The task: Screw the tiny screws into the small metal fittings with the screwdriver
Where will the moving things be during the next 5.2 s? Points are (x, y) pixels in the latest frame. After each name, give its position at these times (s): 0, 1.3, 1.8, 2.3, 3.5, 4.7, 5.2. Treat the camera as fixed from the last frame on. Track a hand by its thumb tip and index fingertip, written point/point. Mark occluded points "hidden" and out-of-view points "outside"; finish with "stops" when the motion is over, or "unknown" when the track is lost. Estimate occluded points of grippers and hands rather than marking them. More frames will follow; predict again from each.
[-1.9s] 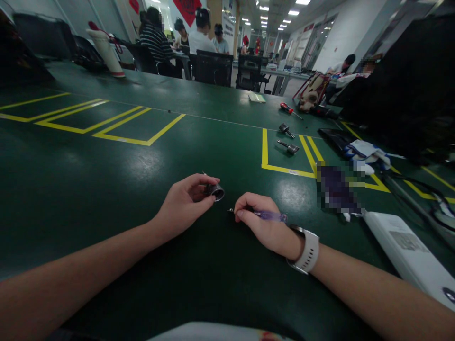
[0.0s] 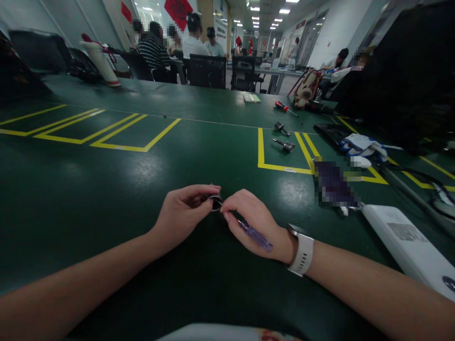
purple-handled screwdriver: (250, 231) (267, 189) (264, 193) (261, 191) (261, 188) (245, 179) (246, 179)
small cylindrical metal fitting: (215, 202) (223, 161) (226, 171) stops
left hand: (216, 201)/(222, 192) (237, 166)/(227, 159) (240, 175)/(231, 175) stops
right hand: (229, 217)/(221, 219) (252, 181)/(241, 179) (249, 189)/(249, 188) (247, 187)/(241, 189) (248, 184)/(243, 186) (253, 179)/(250, 182) (255, 179)/(251, 181)

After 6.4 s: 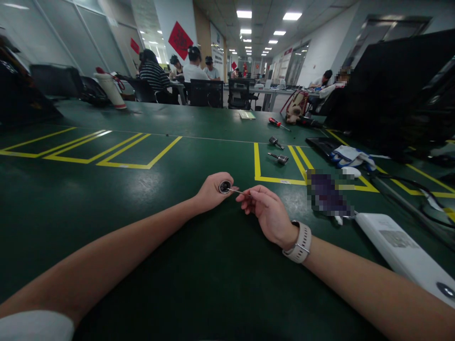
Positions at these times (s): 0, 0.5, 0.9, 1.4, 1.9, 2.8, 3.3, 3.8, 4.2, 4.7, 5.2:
purple-handled screwdriver: (242, 193) (242, 194) (242, 194) (246, 196) (246, 196) (259, 205) (261, 206) (261, 206) (264, 207) (263, 205) (258, 208)
small cylindrical metal fitting: (225, 187) (226, 188) (225, 185) (225, 185) (227, 190) (225, 195) stops
left hand: (238, 189)/(228, 191) (236, 188)/(228, 191) (237, 188)/(229, 189) (234, 188)/(228, 189) (233, 191)/(230, 193) (231, 195)/(229, 198) stops
right hand: (251, 192)/(247, 196) (250, 192)/(246, 197) (252, 191)/(247, 194) (255, 192)/(252, 196) (249, 193)/(244, 198) (247, 198)/(242, 204) (248, 200)/(244, 209) (249, 201)/(245, 209) (253, 201)/(251, 211) (252, 199)/(248, 207) (244, 203)/(240, 210)

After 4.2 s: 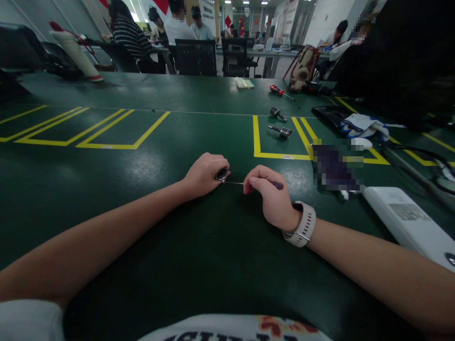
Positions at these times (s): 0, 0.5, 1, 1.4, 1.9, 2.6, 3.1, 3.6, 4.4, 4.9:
purple-handled screwdriver: (263, 185) (262, 183) (256, 186) (258, 184) (255, 180) (238, 176) (238, 175) (239, 173) (240, 175) (252, 179)
right hand: (251, 179)/(248, 190) (250, 177)/(245, 186) (240, 182)/(235, 190) (243, 179)/(238, 187) (242, 177)/(237, 180) (245, 176)/(241, 180) (245, 174)/(241, 178) (247, 173)/(243, 177) (247, 172)/(244, 178) (256, 170)/(253, 178)

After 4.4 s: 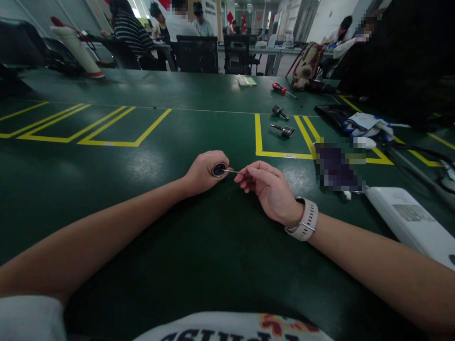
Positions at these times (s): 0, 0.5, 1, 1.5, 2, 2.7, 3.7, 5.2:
purple-handled screwdriver: (242, 173) (254, 177) (258, 181) (262, 183) (256, 188) (258, 182) (250, 178) (247, 177)
right hand: (249, 170)/(246, 176) (257, 169)/(255, 176) (256, 170)/(252, 183) (255, 173)/(250, 187) (242, 179)/(238, 191) (247, 172)/(240, 184) (252, 169)/(245, 181) (253, 167)/(245, 181)

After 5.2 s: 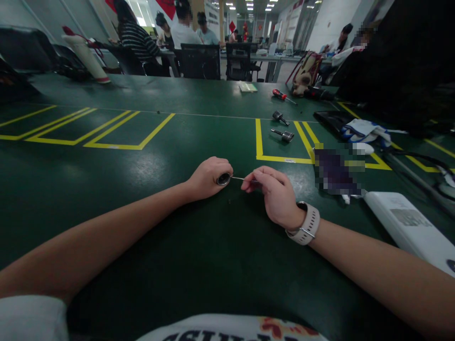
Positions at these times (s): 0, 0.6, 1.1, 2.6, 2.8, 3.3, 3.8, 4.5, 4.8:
purple-handled screwdriver: (249, 181) (248, 182) (253, 181) (256, 176) (267, 171) (264, 171) (257, 175) (256, 176) (258, 172)
small cylindrical metal fitting: (223, 179) (224, 179) (224, 178) (220, 185) (220, 186) (215, 176) (212, 169) (206, 164) (201, 161)
left hand: (229, 178)/(229, 181) (229, 178)/(229, 181) (230, 177)/(228, 180) (227, 192)/(232, 191) (234, 196)/(244, 187) (246, 208)/(255, 204) (240, 198)/(245, 196) (238, 192)/(238, 192) (233, 187)/(230, 188)
right hand: (254, 171)/(247, 184) (249, 176)/(243, 190) (256, 169)/(251, 179) (243, 173)/(237, 172) (254, 166)/(249, 165) (251, 169)/(247, 168) (245, 174)/(240, 174) (246, 173)/(241, 173) (247, 171)/(241, 170)

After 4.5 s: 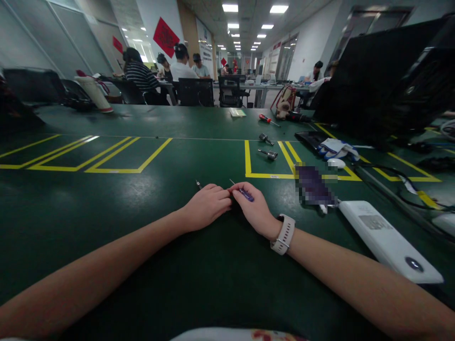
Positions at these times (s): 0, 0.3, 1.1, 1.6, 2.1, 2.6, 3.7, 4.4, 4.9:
purple-handled screwdriver: (244, 193) (245, 190) (263, 152) (266, 155) (234, 183) (223, 202) (253, 206) (236, 226) (233, 203)
small cylindrical metal fitting: (200, 187) (196, 184) hidden hidden hidden hidden (139, 192) stops
small cylindrical metal fitting: (271, 155) (271, 155) (271, 155) (264, 154) hidden hidden (212, 197) (206, 209) (210, 196)
left hand: (229, 208)/(230, 209) (225, 204)/(223, 205) (162, 183)/(160, 187) (158, 187)/(156, 189) (156, 187)/(156, 189) (156, 188)/(157, 189) (212, 204)/(213, 192) (216, 207)/(209, 209) (223, 194)/(214, 196)
right hand: (235, 191)/(231, 192) (236, 190)/(231, 189) (264, 154)/(264, 150) (268, 159)/(266, 154) (237, 188)/(228, 181) (222, 211)/(214, 199) (243, 194)/(239, 214) (221, 225)/(221, 228) (232, 199)/(231, 205)

